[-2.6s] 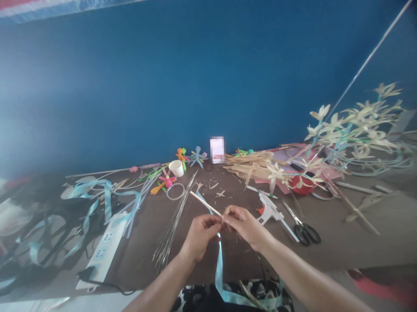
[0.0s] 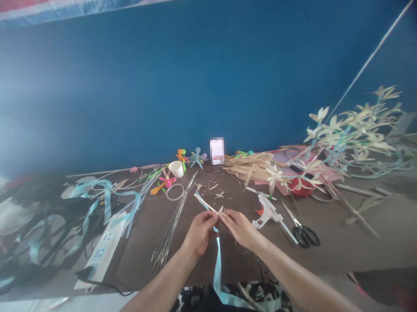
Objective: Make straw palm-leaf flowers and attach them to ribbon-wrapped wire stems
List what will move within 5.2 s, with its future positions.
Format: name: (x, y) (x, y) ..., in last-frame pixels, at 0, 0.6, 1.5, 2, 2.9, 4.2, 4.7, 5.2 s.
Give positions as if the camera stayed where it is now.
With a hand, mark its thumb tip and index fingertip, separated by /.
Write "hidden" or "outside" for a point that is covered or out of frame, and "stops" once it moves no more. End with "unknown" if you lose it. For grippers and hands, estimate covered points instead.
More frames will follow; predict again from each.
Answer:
thin wooden stick: (218, 213) (244, 197) (238, 202) (240, 207) (234, 202) (235, 207) (229, 209) (228, 212)
small palm-leaf petal: (220, 211) (210, 216) (217, 205) (210, 195) hidden hidden hidden hidden
small palm-leaf petal: hidden hidden hidden hidden (228, 198) (220, 207) (223, 214) (223, 211)
left hand: (219, 216)/(218, 221) (210, 221)/(209, 224) (215, 208)/(216, 211) (210, 198)/(209, 195) (226, 199)/(226, 203) (218, 213)/(217, 219) stops
right hand: (223, 214)/(225, 226) (238, 199)/(242, 211) (241, 199)/(242, 208) (243, 206)/(243, 215) (236, 203)/(236, 209) (234, 203)/(232, 209) (227, 221)/(229, 224) (230, 208)/(228, 217)

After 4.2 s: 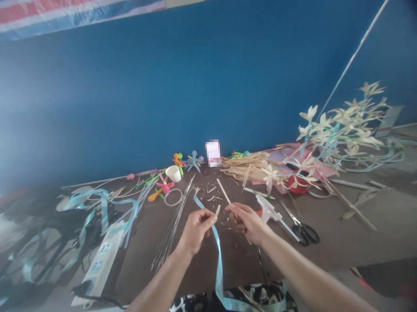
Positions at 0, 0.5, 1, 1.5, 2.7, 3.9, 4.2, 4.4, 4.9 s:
thin wooden stick: (233, 209) (227, 212) (226, 215) (224, 226) (254, 228) (252, 226) (239, 223) (237, 221) (219, 219)
small palm-leaf petal: (218, 211) (221, 217) (221, 214) (220, 223) (209, 198) hidden hidden hidden hidden
small palm-leaf petal: hidden hidden hidden hidden hidden (232, 208) (231, 223) (224, 225) (220, 216)
left hand: (217, 217)/(216, 222) (219, 216)/(221, 220) (218, 216)/(218, 220) (219, 224)/(220, 229) (205, 199)/(206, 202) (228, 209)/(232, 209) (228, 229)/(233, 229) (223, 227)/(225, 227) (215, 220)/(217, 224)
right hand: (232, 206)/(230, 211) (225, 224)/(228, 227) (228, 211)/(226, 220) (224, 221)/(231, 239) (255, 218)/(258, 236) (248, 219)/(243, 225) (231, 222)/(235, 228) (229, 224)/(232, 228) (224, 219)/(226, 228)

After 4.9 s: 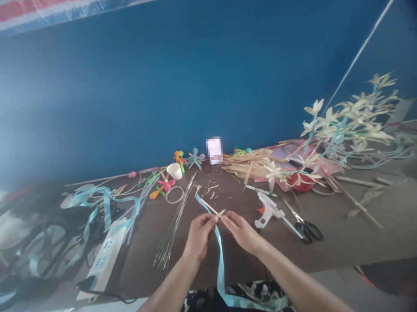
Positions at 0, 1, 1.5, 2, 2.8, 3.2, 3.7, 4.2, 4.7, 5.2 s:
thin wooden stick: (220, 217) (225, 230) (230, 213) (234, 216) (220, 223) (237, 221) (247, 217) (249, 219) (249, 205) (241, 204)
small palm-leaf petal: (221, 213) (220, 225) (218, 223) (217, 213) (221, 221) (217, 218) (210, 195) hidden hidden hidden
left hand: (216, 218)/(218, 222) (215, 228)/(214, 230) (216, 225)/(214, 230) (219, 216)/(219, 216) (219, 226)/(223, 227) (214, 221)/(215, 226) (212, 197)/(210, 197) (212, 187)/(212, 189) (225, 204)/(230, 201) (223, 210)/(225, 207)
right hand: (225, 217)/(227, 225) (226, 222)/(232, 236) (221, 217)/(223, 220) (225, 216)/(224, 221) (224, 219)/(233, 236) (236, 210)/(244, 227) (246, 209)/(248, 225) (247, 209)/(249, 226) (242, 202)/(241, 207) (230, 203)/(233, 207)

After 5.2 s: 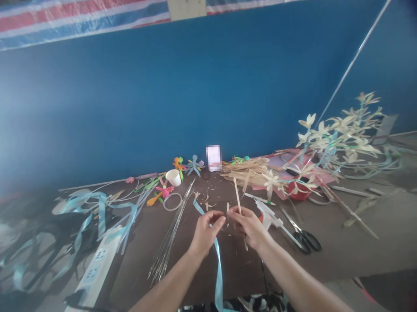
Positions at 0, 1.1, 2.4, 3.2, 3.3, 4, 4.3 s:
thin wooden stick: (240, 212) (240, 216) (226, 238) (228, 232) (223, 235) (240, 226) (235, 225)
small palm-leaf petal: (228, 208) (226, 220) (224, 238) (221, 231) (225, 232) (220, 227) (224, 227)
left hand: (223, 218)/(225, 216) (224, 226)/(224, 229) (224, 240)/(226, 242) (218, 239)/(217, 244) (220, 240)/(220, 246) (218, 237)/(219, 241) (225, 241)/(226, 238)
right hand: (230, 212)/(232, 215) (230, 215)/(232, 219) (227, 232)/(236, 252) (231, 230)/(232, 245) (225, 237)/(230, 252) (234, 225)/(231, 226) (225, 233)/(227, 237)

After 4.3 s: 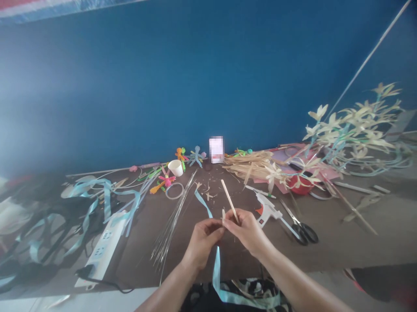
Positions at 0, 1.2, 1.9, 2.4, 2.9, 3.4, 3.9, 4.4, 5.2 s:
thin wooden stick: (235, 214) (222, 224) (253, 222) (243, 220) (273, 198) (273, 193) (276, 196) (278, 198) (253, 169)
small palm-leaf petal: (223, 215) (223, 221) (212, 223) (226, 226) (220, 215) (218, 214) (213, 197) (214, 190) hidden
left hand: (224, 228)/(225, 226) (220, 225)/(219, 227) (210, 225)/(209, 230) (222, 226)/(220, 230) (216, 217)/(216, 220) (214, 215)/(214, 219) (211, 199)/(212, 201) (214, 191)/(214, 192) (216, 197)/(218, 196)
right hand: (225, 221)/(227, 225) (223, 222)/(223, 237) (248, 213)/(250, 229) (234, 224)/(236, 230) (263, 205)/(274, 199) (265, 200)/(273, 201) (265, 197)/(274, 198) (267, 198)/(273, 198) (247, 173)/(252, 174)

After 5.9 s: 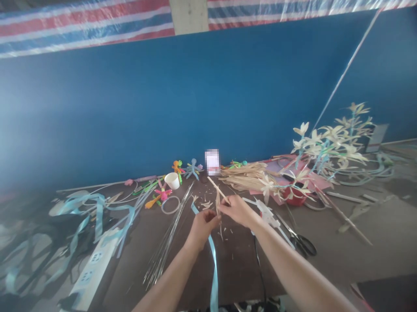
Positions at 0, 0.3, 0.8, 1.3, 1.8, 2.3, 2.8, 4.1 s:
thin wooden stick: (225, 198) (226, 204) (229, 211) (229, 221) (233, 222) (233, 226) (231, 226) (233, 222)
wide dried palm-leaf strip: (218, 208) (220, 216) (221, 221) (215, 218) (213, 219) (213, 221) (213, 224) (218, 229)
left hand: (220, 216)/(219, 219) (220, 221)/(221, 230) (219, 226)/(220, 229) (217, 225)/(218, 226) (216, 228)/(218, 227) (215, 229)/(217, 227) (213, 227)/(214, 229) (218, 226)/(219, 230)
right hand: (220, 206)/(222, 212) (224, 214)/(226, 220) (224, 216)/(227, 226) (221, 230)/(225, 233) (224, 228)/(227, 235) (224, 230)/(226, 237) (223, 234)/(226, 237) (222, 225)/(224, 232)

